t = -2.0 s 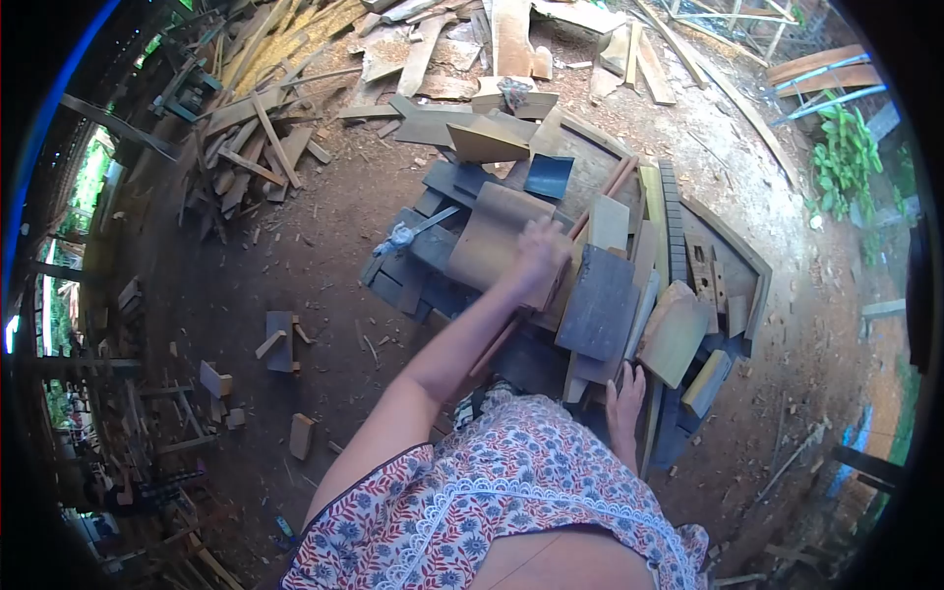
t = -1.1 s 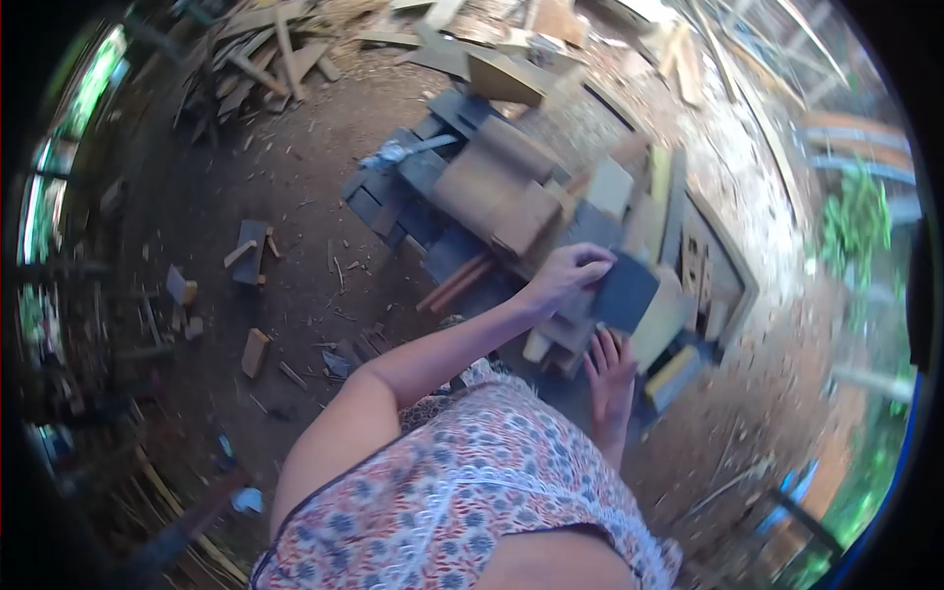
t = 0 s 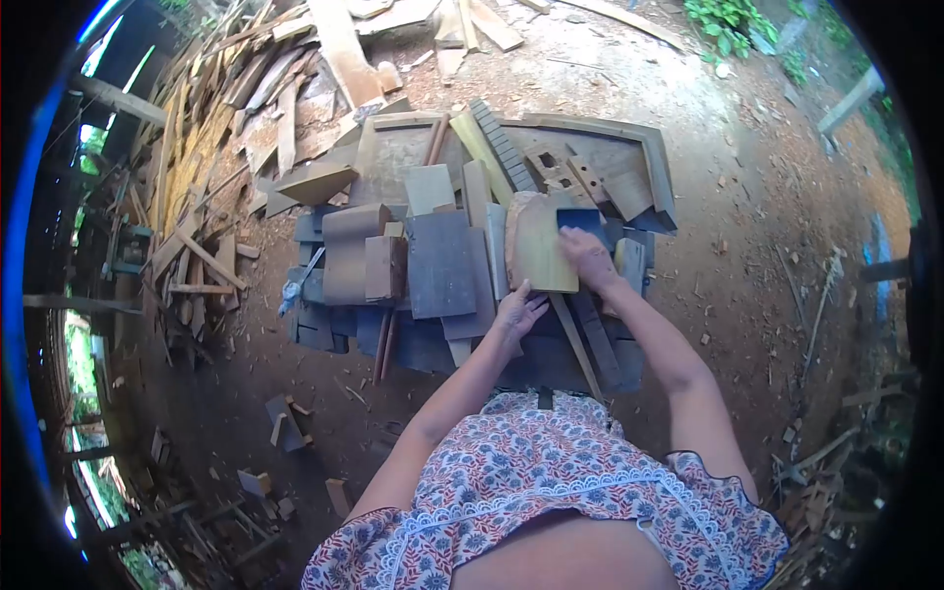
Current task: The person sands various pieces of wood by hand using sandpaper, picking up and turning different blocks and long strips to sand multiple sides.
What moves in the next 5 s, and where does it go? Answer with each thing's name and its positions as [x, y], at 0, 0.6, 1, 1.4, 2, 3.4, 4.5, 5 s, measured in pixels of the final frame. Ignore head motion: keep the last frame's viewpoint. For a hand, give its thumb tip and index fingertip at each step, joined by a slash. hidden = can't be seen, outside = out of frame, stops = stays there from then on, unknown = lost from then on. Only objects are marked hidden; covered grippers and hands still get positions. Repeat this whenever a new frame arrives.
dark sandpaper sheet: [578, 226] [472, 226] [437, 226] [464, 241] [322, 269] [434, 232] [468, 281] [429, 281]
wide yellowish wood slab: [540, 243] [454, 294] [419, 295] [419, 291] [360, 310] [414, 294] [411, 279] [422, 272]
left hand: [527, 278]/[534, 279] [436, 300]/[433, 289] [390, 306]/[396, 298] [383, 305]/[392, 298] [345, 305]/[344, 291] [372, 309]/[389, 312] [383, 249]/[381, 247] [432, 330]/[441, 343]
right hand: [566, 258]/[560, 244] [474, 276]/[458, 254] [436, 266]/[424, 252] [469, 274]/[459, 258] [356, 294]/[335, 279] [434, 269]/[421, 256] [470, 291]/[470, 268] [460, 287]/[434, 278]

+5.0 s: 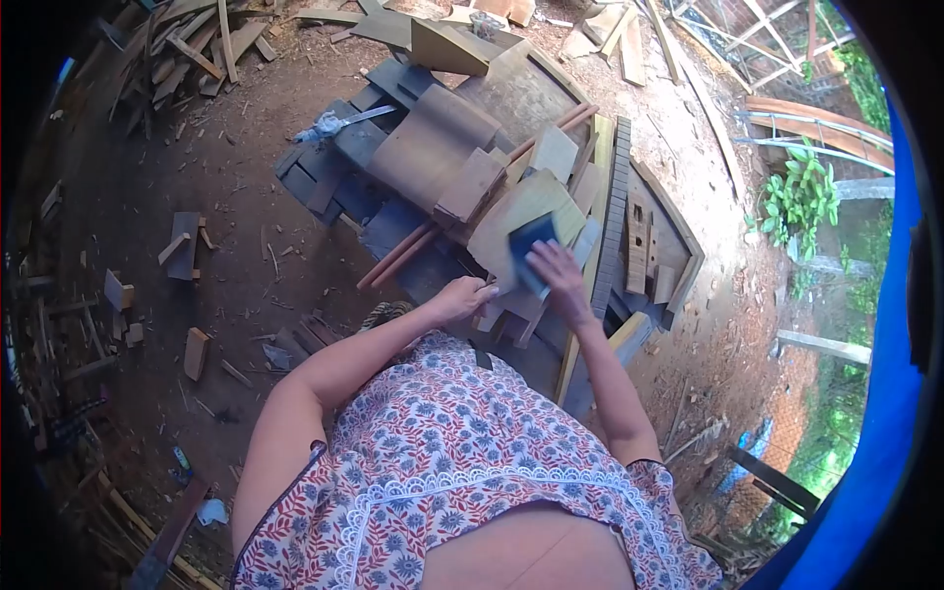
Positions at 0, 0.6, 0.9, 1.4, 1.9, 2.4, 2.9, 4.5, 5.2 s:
dark sandpaper sheet: [534, 248] [602, 214] [594, 239] [536, 204] [629, 322] [570, 246] [557, 253] hidden [596, 321]
wide yellowish wood slab: [519, 229] [520, 232] [523, 234] [517, 238] [453, 162] [499, 247] [488, 244] [491, 232] [423, 131]
left hand: [498, 290]/[487, 303] [484, 280]/[477, 289] [493, 242]/[486, 242] [501, 230]/[496, 222] [404, 161]/[410, 166] [467, 233]/[469, 236] [446, 288]/[458, 238] [428, 230]/[441, 229] [385, 155]/[388, 157]
right hand: [551, 273]/[540, 249] [588, 222]/[591, 202] [587, 240]/[591, 223] [549, 239]/[541, 211] [622, 320]/[624, 317] [553, 281]/[545, 259] [546, 288]/[537, 255] [562, 282]/[563, 261] [583, 330]/[595, 316]

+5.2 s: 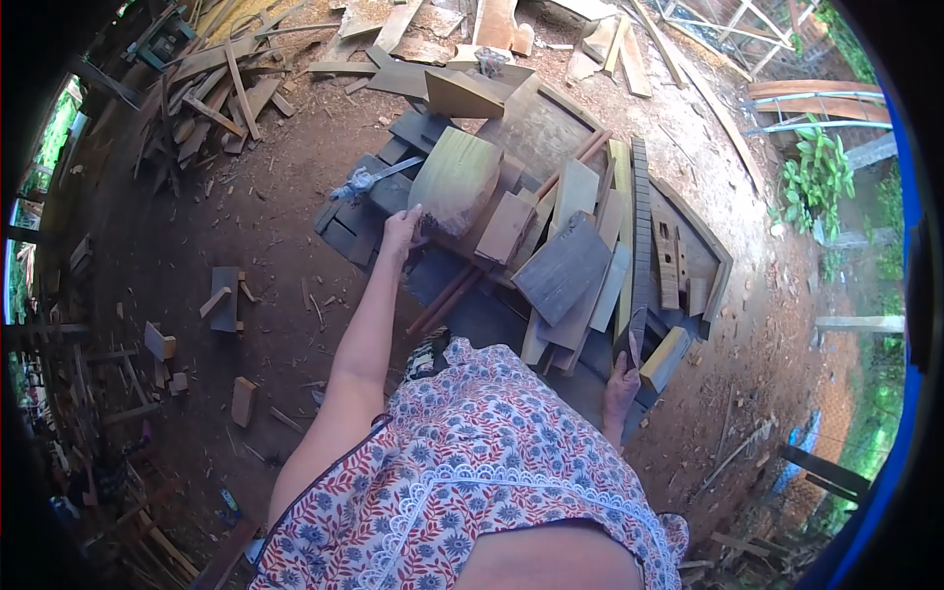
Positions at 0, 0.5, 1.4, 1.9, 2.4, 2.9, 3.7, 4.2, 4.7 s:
dark sandpaper sheet: [634, 342] [609, 318] [544, 287] [638, 288] [575, 314] [549, 332] [652, 331] [628, 338] [609, 320]
dark grey wooden board: [562, 271] [562, 271] [540, 323] [553, 304] [553, 313] [557, 313] [469, 210] [457, 179] [457, 178]
left hand: [422, 207]/[424, 208] [515, 284]/[518, 298] [510, 325]/[510, 323] [522, 318]/[523, 306] [512, 335]/[512, 294] [525, 291]/[530, 292] [414, 233]/[428, 221] [437, 215]/[433, 217] [552, 329]/[527, 309]
right hand: [624, 352]/[633, 338] [600, 335]/[611, 314] [568, 313]/[554, 297] [636, 309]/[639, 290] [580, 350]/[569, 325] [554, 367]/[536, 352] [645, 340]/[650, 318] [622, 352]/[627, 332] [602, 343]/[605, 323]

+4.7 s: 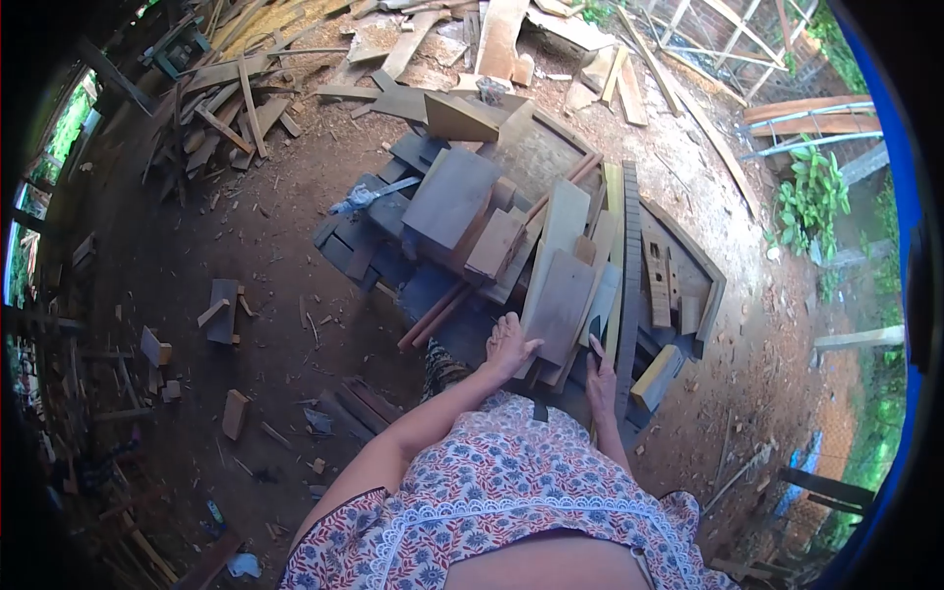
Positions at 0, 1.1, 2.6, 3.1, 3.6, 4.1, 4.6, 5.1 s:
dark sandpaper sheet: [596, 332] [562, 338] [629, 262] [582, 319] [592, 303] [637, 292] [617, 332] [618, 332]
thin grey-brown wooden board: [559, 307] [557, 297] [559, 304] [532, 329] [534, 339] [466, 239] [461, 195] [473, 197]
left hand: [540, 342]/[515, 323] [540, 348]/[530, 336] [508, 319]/[512, 310] [492, 355]/[487, 318] [482, 337]/[489, 334] [410, 265]/[415, 255] [438, 246]/[429, 245] [551, 367]/[566, 339]
right hand: [590, 355]/[593, 336] [553, 356]/[553, 338] [623, 292]/[625, 269] [580, 355]/[570, 329] [585, 332]/[576, 308] [627, 317]/[628, 297] [615, 358]/[619, 340] [614, 356]/[619, 337]

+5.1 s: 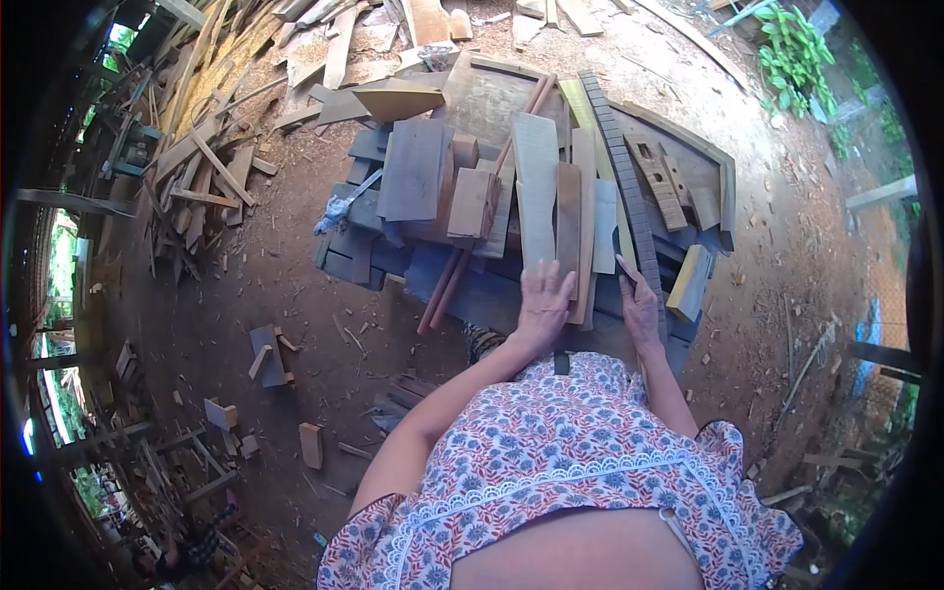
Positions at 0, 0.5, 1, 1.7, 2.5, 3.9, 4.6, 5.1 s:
dark sandpaper sheet: [619, 251] [637, 253] [502, 259] [507, 227] [480, 272] [627, 248] [623, 246] [618, 233]
narrow brown wood strip: [568, 229] [562, 233] [498, 273] [488, 272] [479, 286] [409, 173] stops
long pale tapered plank: [537, 206] [537, 206] [537, 206] [537, 206] [537, 206] [537, 206] [517, 205] [470, 272]
left hand: [564, 307]/[570, 274] [557, 266]/[555, 241] [446, 295]/[460, 286] [445, 291]/[452, 284] [429, 307]/[415, 279] [391, 240]/[394, 245] [482, 262]/[487, 259] [363, 315]/[387, 303]
right hand: [623, 277]/[623, 256] [638, 280]/[640, 259] [524, 292]/[501, 279] [530, 268]/[513, 240] [510, 313]/[479, 296] [627, 275]/[629, 255] [625, 277]/[626, 255] [623, 262]/[623, 240]

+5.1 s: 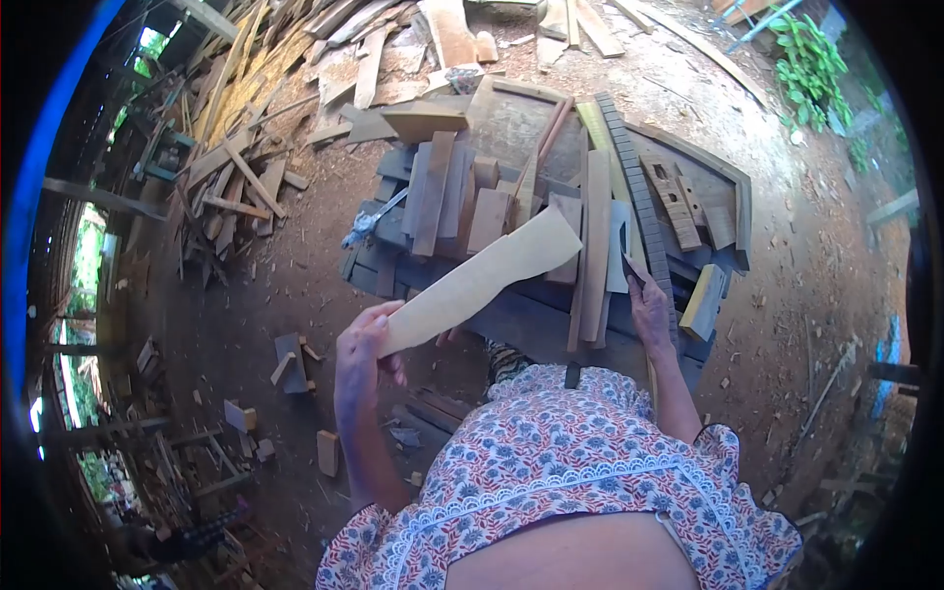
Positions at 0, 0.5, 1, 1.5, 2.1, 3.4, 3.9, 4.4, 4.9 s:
dark sandpaper sheet: [625, 251] [504, 249] [498, 235] [577, 193] [612, 215] [583, 281] [567, 257] [520, 268] [631, 239]
long pale tapered plank: [479, 283] [462, 283] [486, 280] [512, 277] [504, 271] [461, 274] [466, 292] [471, 310] [470, 315]
left hand: [379, 316]/[402, 308] [365, 317]/[395, 313] [386, 330]/[408, 319] [427, 337]/[430, 309] [423, 332]/[398, 302] [346, 302]/[366, 272] [350, 327]/[360, 289] [384, 334]/[358, 302] [361, 353]/[362, 338]
right hand: [630, 279]/[630, 257] [528, 283]/[510, 265] [524, 272]/[502, 256] [592, 230]/[581, 213] [614, 244]/[607, 229] [605, 313]/[591, 290] [585, 287]/[565, 265] [547, 307]/[524, 297] [634, 269]/[632, 249]

